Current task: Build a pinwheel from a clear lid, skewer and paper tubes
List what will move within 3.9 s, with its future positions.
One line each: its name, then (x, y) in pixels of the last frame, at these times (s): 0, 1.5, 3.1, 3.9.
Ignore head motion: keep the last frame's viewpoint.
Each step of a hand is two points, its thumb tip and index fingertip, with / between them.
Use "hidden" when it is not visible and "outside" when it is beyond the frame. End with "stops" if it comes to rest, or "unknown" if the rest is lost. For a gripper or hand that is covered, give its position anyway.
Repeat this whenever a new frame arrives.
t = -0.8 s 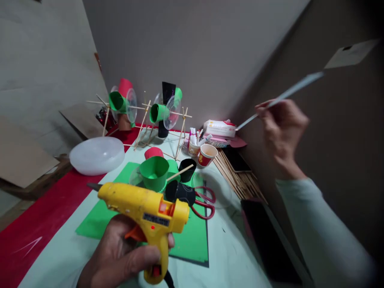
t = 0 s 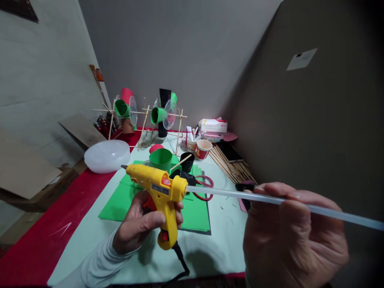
yellow hot glue gun: (161, 190) (174, 198) (209, 217) (224, 176)
translucent glue stick: (282, 202) (263, 210) (254, 224) (254, 211)
clear lid pinwheel with paper tubes and skewer: (164, 164) (164, 164) (164, 164) (163, 175)
left hand: (164, 215)/(173, 199) (185, 220)/(187, 206) (208, 245)/(210, 244) (155, 181)/(154, 183)
right hand: (287, 198)/(291, 200) (223, 198)/(225, 200) (204, 236)/(206, 224) (207, 184)/(208, 178)

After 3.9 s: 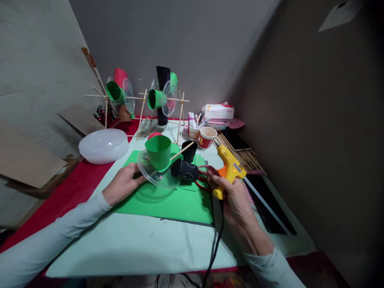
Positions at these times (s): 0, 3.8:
yellow hot glue gun: (230, 166) (221, 140)
translucent glue stick: (266, 205) (234, 169)
right hand: (211, 175)/(213, 169) (183, 152)/(194, 152)

